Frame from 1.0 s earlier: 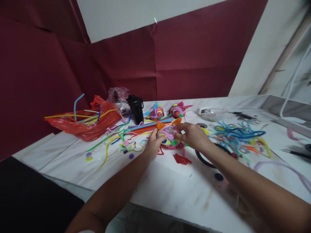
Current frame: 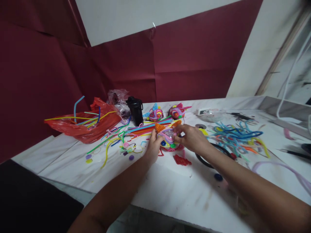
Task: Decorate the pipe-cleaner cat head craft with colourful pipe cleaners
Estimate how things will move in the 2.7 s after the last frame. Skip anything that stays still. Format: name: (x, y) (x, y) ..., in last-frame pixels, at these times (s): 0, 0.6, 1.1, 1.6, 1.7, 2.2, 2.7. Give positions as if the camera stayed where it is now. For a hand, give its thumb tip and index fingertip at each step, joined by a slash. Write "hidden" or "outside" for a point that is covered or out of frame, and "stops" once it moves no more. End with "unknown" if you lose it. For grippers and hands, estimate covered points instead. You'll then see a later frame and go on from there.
right hand: (174, 136)/(174, 133) (180, 136)/(175, 132) (185, 129)/(189, 129) (205, 150)/(200, 153) (202, 150)/(197, 152) (176, 135)/(179, 136) (174, 138)/(179, 135)

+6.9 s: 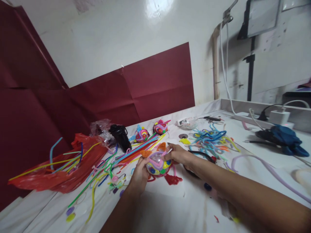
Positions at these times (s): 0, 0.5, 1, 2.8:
left hand: (150, 159)/(148, 157) (150, 158)/(150, 155) (154, 163)/(152, 152) unknown

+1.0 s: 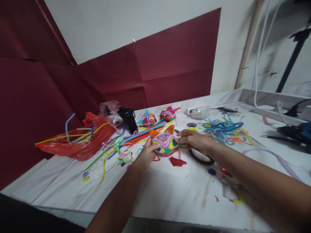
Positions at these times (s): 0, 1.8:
right hand: (173, 140)/(177, 136) (166, 146)/(173, 137)

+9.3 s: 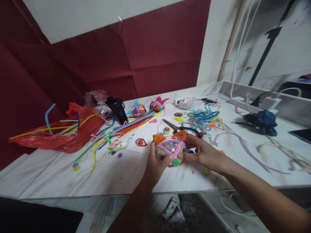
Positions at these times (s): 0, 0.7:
left hand: (172, 155)/(163, 142) (175, 159)/(156, 140)
right hand: (179, 155)/(181, 146) (220, 147)/(215, 148)

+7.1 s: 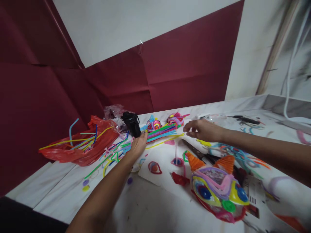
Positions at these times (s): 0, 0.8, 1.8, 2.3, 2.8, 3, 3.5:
pipe-cleaner cat head with orange ears: (218, 190) (218, 190) (218, 190) (218, 190) (218, 187) (216, 185) (226, 196)
long hot-pink pipe cleaner: hidden (158, 134) (179, 125) (213, 138) outside outside outside
bundle of straight multicoloured pipe cleaners: (148, 137) (148, 140) (142, 140) (143, 143) (142, 152) stops
left hand: (145, 143)/(147, 135) (143, 146)/(147, 138) (136, 144)/(140, 141) (144, 146)/(145, 137) (211, 188)/(199, 162) (220, 204)/(202, 163) unknown
right hand: (189, 133)/(185, 134) (177, 134)/(179, 136) (212, 114)/(213, 116) unknown

